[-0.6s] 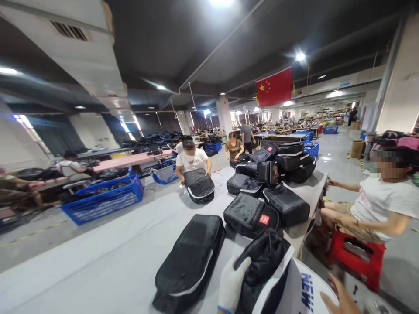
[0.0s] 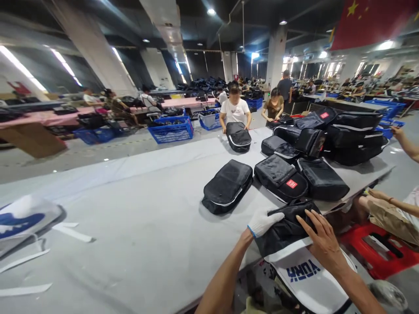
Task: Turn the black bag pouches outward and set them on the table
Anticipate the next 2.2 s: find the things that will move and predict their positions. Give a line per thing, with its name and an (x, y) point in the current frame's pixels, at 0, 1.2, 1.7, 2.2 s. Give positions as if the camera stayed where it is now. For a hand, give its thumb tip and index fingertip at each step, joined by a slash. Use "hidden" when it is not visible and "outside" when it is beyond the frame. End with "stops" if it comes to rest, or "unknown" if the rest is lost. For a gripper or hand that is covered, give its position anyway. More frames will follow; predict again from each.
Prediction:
white shark-print bag with black lining: (301, 253) outside (405, 304) (373, 285)
left hand: (284, 215)/(281, 219) (372, 301)/(388, 282) (399, 258)/(390, 263) (391, 260)/(372, 259)
right hand: (313, 235)/(298, 217) outside outside (399, 260)/(410, 285)

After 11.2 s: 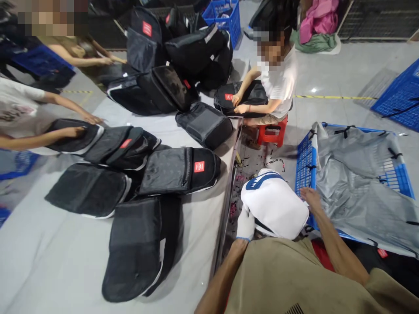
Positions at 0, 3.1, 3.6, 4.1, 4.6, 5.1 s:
black inside-out bag with white New York panel: (141, 247) (98, 313) (150, 264) (172, 247) (176, 253) (152, 255)
left hand: (253, 209)/(247, 198) outside outside/(121, 312) (204, 269)/(206, 258) (212, 273)/(214, 263) unknown

